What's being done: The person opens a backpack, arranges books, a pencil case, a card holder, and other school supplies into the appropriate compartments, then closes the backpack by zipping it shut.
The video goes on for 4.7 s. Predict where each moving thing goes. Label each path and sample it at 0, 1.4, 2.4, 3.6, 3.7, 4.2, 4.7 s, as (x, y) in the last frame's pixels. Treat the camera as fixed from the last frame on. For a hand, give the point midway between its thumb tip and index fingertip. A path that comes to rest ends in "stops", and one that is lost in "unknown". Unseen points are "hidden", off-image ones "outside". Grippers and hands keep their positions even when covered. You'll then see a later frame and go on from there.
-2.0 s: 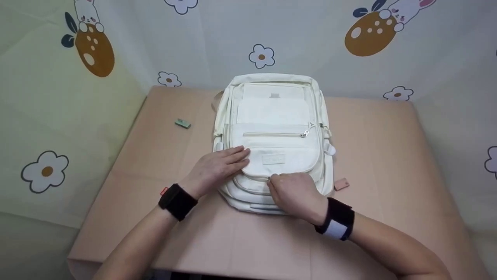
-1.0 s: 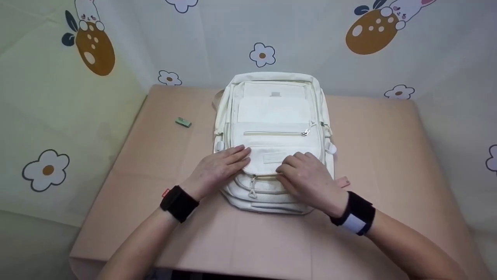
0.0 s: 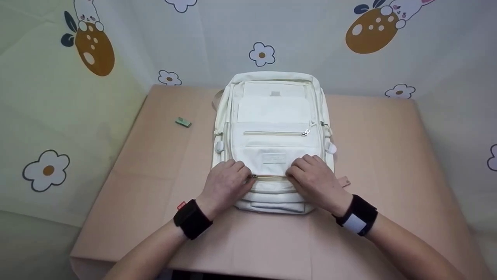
left hand: (248, 180) (231, 171) (225, 154) (224, 143) (224, 139) (225, 128) (225, 131)
right hand: (286, 176) (262, 176) (268, 176) (276, 175) (276, 176) (276, 176) (270, 176)

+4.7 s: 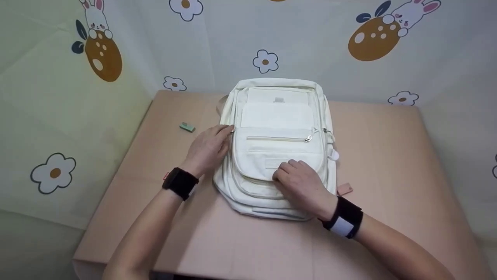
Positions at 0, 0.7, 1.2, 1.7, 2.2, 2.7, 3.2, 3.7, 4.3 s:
pink eraser: (345, 189) (345, 189) (345, 189) (345, 189) (341, 189) (340, 189) (326, 149) (293, 142) (297, 142)
left hand: (228, 136) (241, 143) (250, 137) (249, 130) (247, 122) stops
right hand: (272, 182) (275, 164) (288, 148) (337, 160) (335, 189) (336, 191) (324, 154) (290, 147) (299, 133)

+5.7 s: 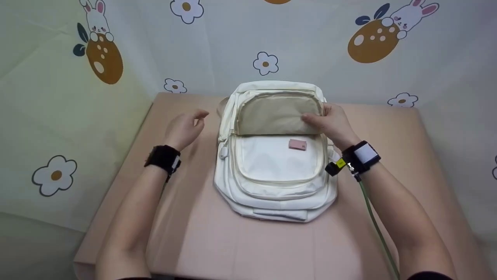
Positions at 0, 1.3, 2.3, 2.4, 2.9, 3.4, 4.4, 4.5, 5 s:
green eraser: hidden (193, 126) (280, 143) (280, 143) (277, 144) (277, 144) hidden hidden hidden
left hand: (205, 120) (191, 129) (275, 149) (275, 149) (258, 119) (254, 139) (252, 179) stops
right hand: (300, 117) (300, 118) (301, 118) (301, 118) (302, 120) (312, 133) (309, 177) stops

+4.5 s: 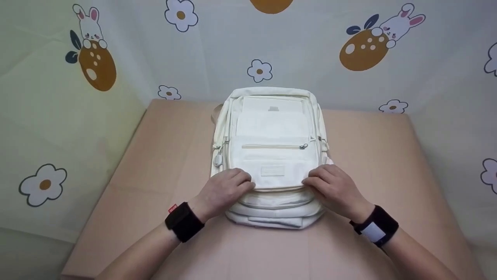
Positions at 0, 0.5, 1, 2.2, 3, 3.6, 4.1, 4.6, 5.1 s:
left hand: (247, 187) (248, 189) (246, 190) (226, 145) (224, 145) (222, 154) (223, 164) stops
right hand: (303, 185) (303, 188) (300, 189) (263, 191) (253, 190) (254, 191) (253, 191) (240, 189) (236, 191)

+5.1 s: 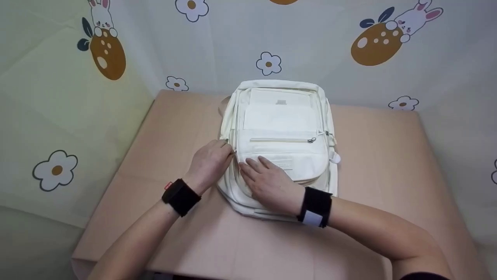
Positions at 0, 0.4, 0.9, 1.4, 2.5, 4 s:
left hand: (229, 156) (230, 162) (231, 170) (231, 171) (239, 186) (239, 186)
right hand: (243, 182) (247, 182) (250, 182) (275, 186) (279, 186) (296, 180)

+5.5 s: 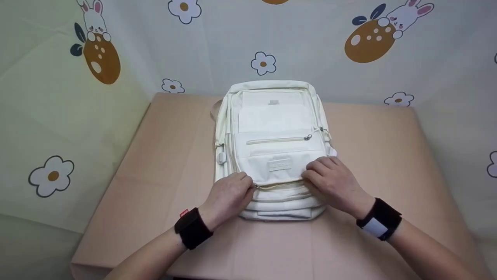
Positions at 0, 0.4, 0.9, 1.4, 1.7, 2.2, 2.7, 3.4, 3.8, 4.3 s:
left hand: (249, 190) (249, 190) (254, 192) (271, 191) (270, 191) (259, 184) stops
right hand: (302, 180) (311, 177) (311, 177) (311, 177) (311, 177) (310, 179) (279, 196) (281, 190) (286, 189) (303, 186)

